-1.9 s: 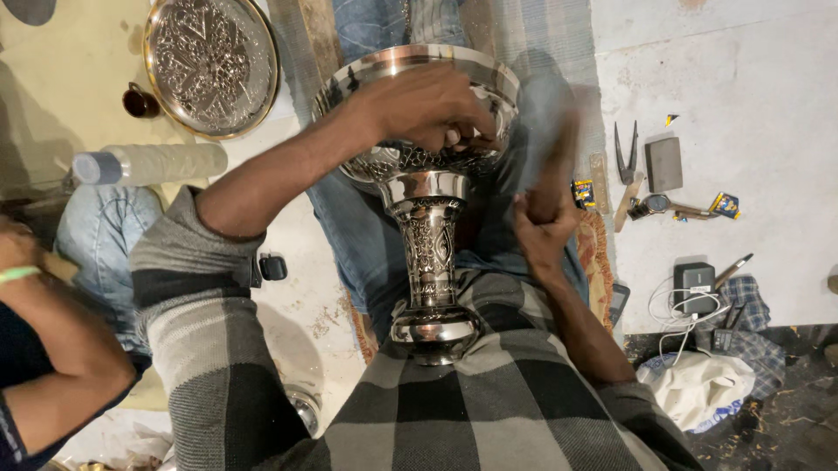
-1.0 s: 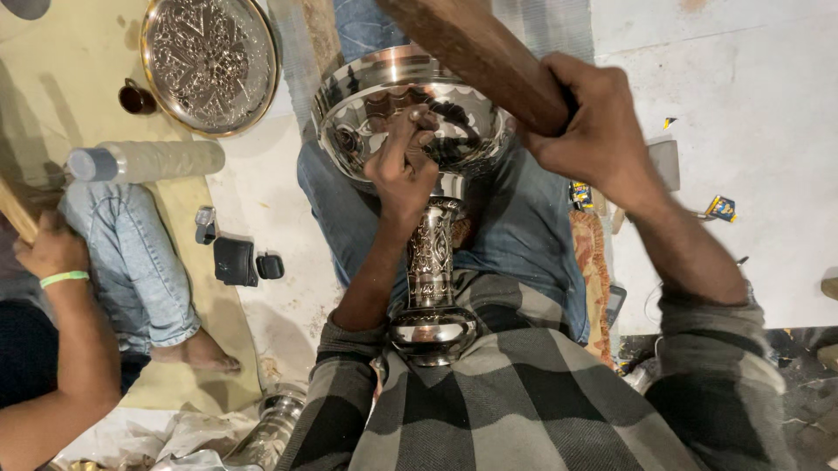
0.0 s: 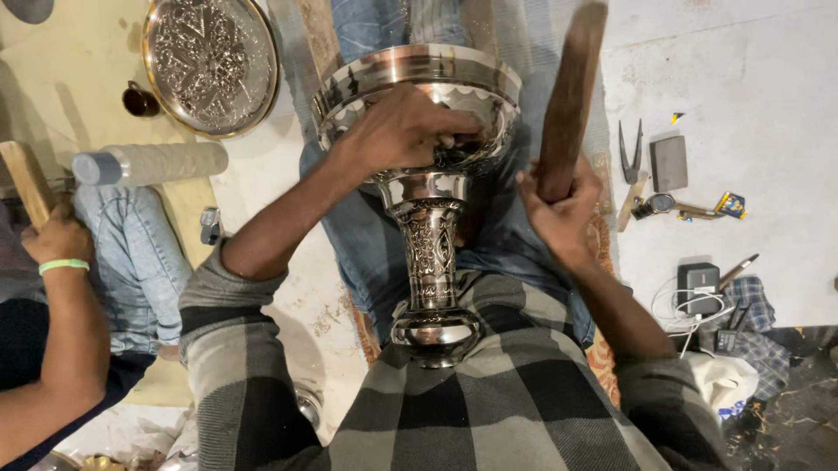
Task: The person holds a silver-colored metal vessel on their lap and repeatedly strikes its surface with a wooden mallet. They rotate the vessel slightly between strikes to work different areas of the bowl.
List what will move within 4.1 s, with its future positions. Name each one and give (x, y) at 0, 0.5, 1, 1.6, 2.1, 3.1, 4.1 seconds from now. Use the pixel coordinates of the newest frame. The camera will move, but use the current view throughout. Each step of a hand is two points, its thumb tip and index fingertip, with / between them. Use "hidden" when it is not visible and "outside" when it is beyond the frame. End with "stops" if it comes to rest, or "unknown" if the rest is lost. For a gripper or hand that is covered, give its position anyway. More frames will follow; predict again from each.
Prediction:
wooden mallet stick: (570, 105) (584, 189) (512, 173) (507, 114) (378, 100) (379, 131) (392, 79)
small metal chisel: (461, 133) (479, 159) (467, 166) (418, 134) hidden hidden (389, 119)
left hand: (434, 141)/(477, 126) (446, 143)/(492, 155) (450, 157)/(485, 173) (415, 142)/(412, 120) (407, 149)/(410, 125) (417, 151)/(421, 139) (392, 133)/(372, 109)
right hand: (522, 175)/(536, 166) (511, 196)/(524, 199) (484, 192)/(498, 191) (486, 189)/(506, 172) (487, 164)/(476, 106) (476, 155)/(471, 112) (490, 144)/(477, 92)

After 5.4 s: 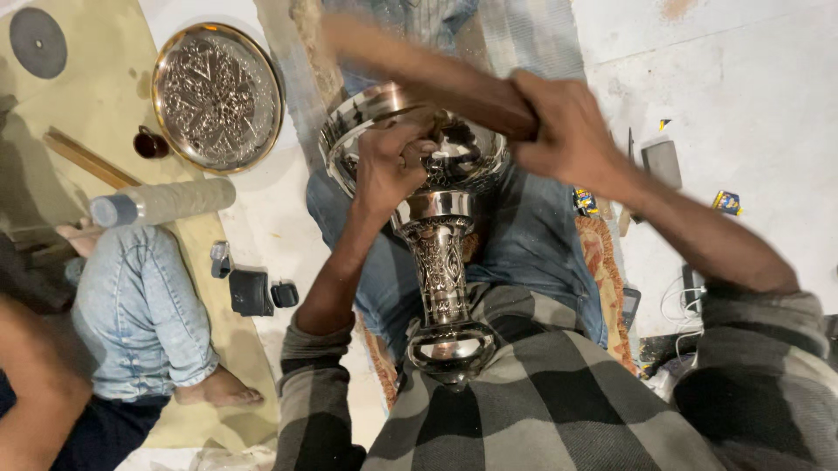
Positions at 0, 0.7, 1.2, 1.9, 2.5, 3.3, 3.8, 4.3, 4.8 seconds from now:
wooden mallet stick: (435, 79) (548, 185) (508, 125) (409, 77) (561, 134) (522, 64) (508, 80) (510, 122) (513, 124)
small metal chisel: (429, 131) (459, 148) (448, 138) (417, 133) (390, 134) (447, 109) (459, 121) (466, 135) (434, 122)
left hand: (409, 144)/(428, 119) (423, 141)/(469, 144) (420, 139)/(456, 131) (402, 161)/(410, 121) (395, 138)/(376, 109) (416, 126)/(451, 87) (435, 132)/(454, 114) (434, 138)/(472, 125) (414, 141)/(438, 96)
right hand: (521, 145)/(522, 113) (520, 224)/(537, 215) (551, 196)/(560, 176) (510, 130)/(511, 98) (522, 193)/(536, 182) (549, 145)/(557, 124) (538, 166)/(544, 142) (527, 192)/(538, 176) (529, 205)/(538, 185)

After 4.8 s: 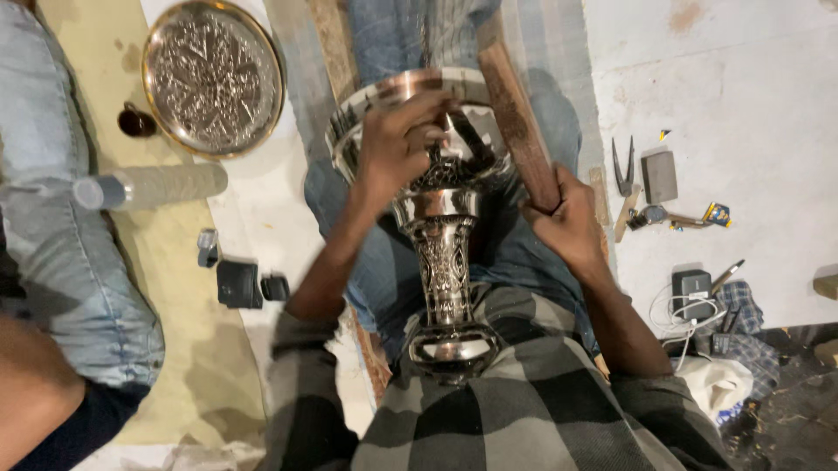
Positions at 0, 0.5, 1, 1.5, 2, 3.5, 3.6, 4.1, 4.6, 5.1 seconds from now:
engraved silver metal vessel: (436, 201) (440, 201) (435, 201) (436, 201) (441, 199) (462, 191) (464, 190) (473, 189) (470, 191) (469, 195)
wooden mallet stick: (519, 124) (399, 61) (437, 80) (519, 71) (427, 102) (398, 40) (393, 40) (492, 29) (583, 97) (653, 100)
small metal chisel: (443, 118) (413, 127) (433, 125) (447, 114) (422, 140) (409, 116) (413, 115) (460, 77) (505, 91) (505, 104)
left hand: (420, 136)/(450, 91) (411, 147)/(409, 119) (413, 134)/(434, 111) (413, 124)/(448, 117) (419, 143)/(427, 124) (431, 109)/(411, 90) (427, 112)/(409, 89) (463, 95)/(464, 75) (479, 110)/(488, 97) (473, 110)/(508, 102)
right hand: (530, 206)/(540, 187) (511, 110)/(507, 71) (532, 122)/(535, 80) (557, 151)/(569, 129) (521, 111)/(512, 69) (516, 61)/(438, 3) (511, 54)/(423, 9) (582, 35)/outside (615, 177)/(618, 109) (606, 177)/(639, 129)

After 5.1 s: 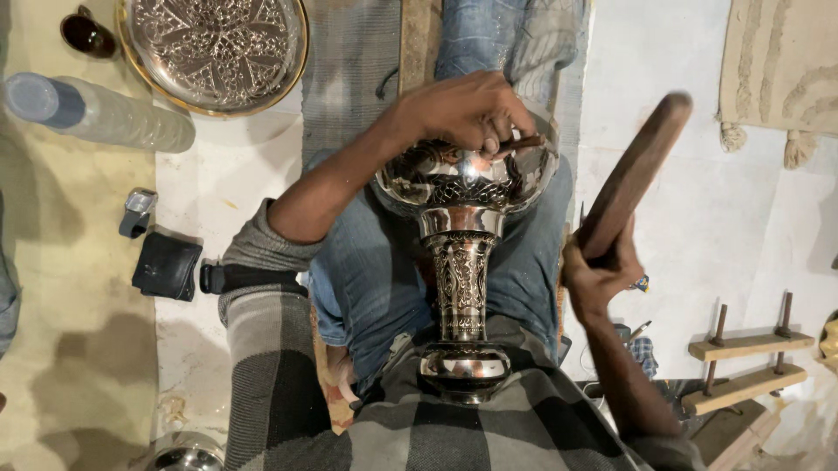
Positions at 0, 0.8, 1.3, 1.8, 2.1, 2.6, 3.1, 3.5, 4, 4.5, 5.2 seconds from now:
wooden mallet stick: (634, 177) (502, 84) (518, 42) (526, 41) (496, 87) (501, 52) (529, 99) (583, 122) (568, 173) (551, 192) (566, 86)
small metal chisel: (517, 145) (455, 127) (455, 116) (455, 115) (457, 126) (463, 129) (472, 137) (483, 145) (488, 157) (481, 117) (487, 115)
left hand: (485, 143)/(522, 145) (449, 132)/(454, 114) (450, 129)/(460, 104) (444, 138)/(454, 102) (450, 138)/(458, 121) (442, 144)/(467, 114) (450, 147)/(478, 130) (456, 147)/(492, 140) (467, 155)/(500, 153) (459, 129)/(493, 99) (468, 125)/(494, 101)
right hand: (582, 231)/(618, 196) (586, 103)/(522, 53) (574, 103)/(550, 55) (581, 98)/(550, 74) (577, 119)/(512, 67) (566, 123)/(518, 41) (592, 163)/(562, 94) (593, 203)/(591, 133) (569, 247)/(590, 190) (538, 252)/(561, 205) (596, 162)/(582, 98)

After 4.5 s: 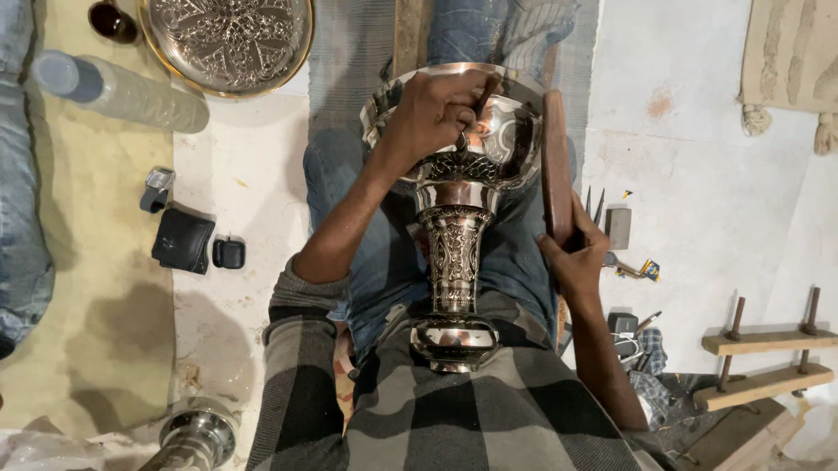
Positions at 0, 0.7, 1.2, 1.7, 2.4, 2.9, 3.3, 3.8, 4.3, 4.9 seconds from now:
wooden mallet stick: (558, 177) (568, 64) (545, 78) (534, 56) (484, 77) (535, 52) (560, 53) (542, 65) (532, 116) (537, 143)
small metal chisel: (483, 98) (491, 96) (487, 99) (467, 104) (437, 121) (456, 107) (462, 108) (472, 111) (477, 124) (473, 132)
left hand: (462, 110)/(494, 79) (472, 107)/(497, 82) (471, 109)/(493, 98) (457, 110)/(473, 103) (435, 125)/(438, 105) (451, 110)/(462, 93) (446, 113)/(464, 96) (442, 123)/(476, 106) (456, 125)/(480, 123) (456, 130)/(491, 118)
right hand: (543, 237)/(568, 190) (599, 142)/(584, 76) (594, 143)/(575, 70) (591, 130)/(567, 49) (558, 110)/(490, 53) (572, 124)/(559, 48) (585, 115)/(566, 40) (573, 134)/(557, 53) (581, 177)/(570, 112) (579, 203)/(578, 148)

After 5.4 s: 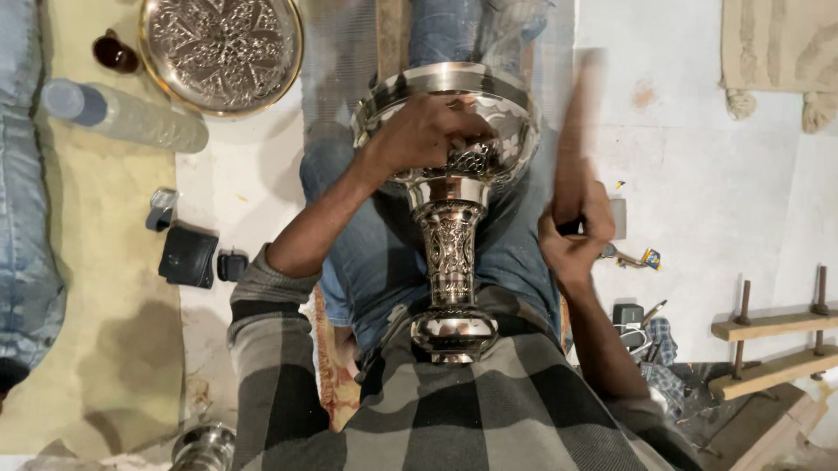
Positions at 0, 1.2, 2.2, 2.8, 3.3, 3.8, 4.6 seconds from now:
wooden mallet stick: (577, 144) (541, 121) (458, 79) (573, 219) (553, 96) (523, 92) (548, 113)
small metal chisel: (477, 136) (466, 127) (444, 133) (460, 86) (473, 110) (487, 119) (494, 135)
left hand: (467, 145)/(492, 134) (458, 125)/(475, 117) (440, 139)/(445, 121) (456, 109)/(469, 75) (455, 109)/(480, 89) (480, 117)/(494, 106) (463, 126)/(503, 120)
right hand: (554, 207)/(583, 157) (599, 181)/(577, 120) (548, 113)/(481, 68) (555, 234)/(563, 221) (542, 190)/(553, 163) (571, 157)/(586, 133) (542, 204)/(558, 183)

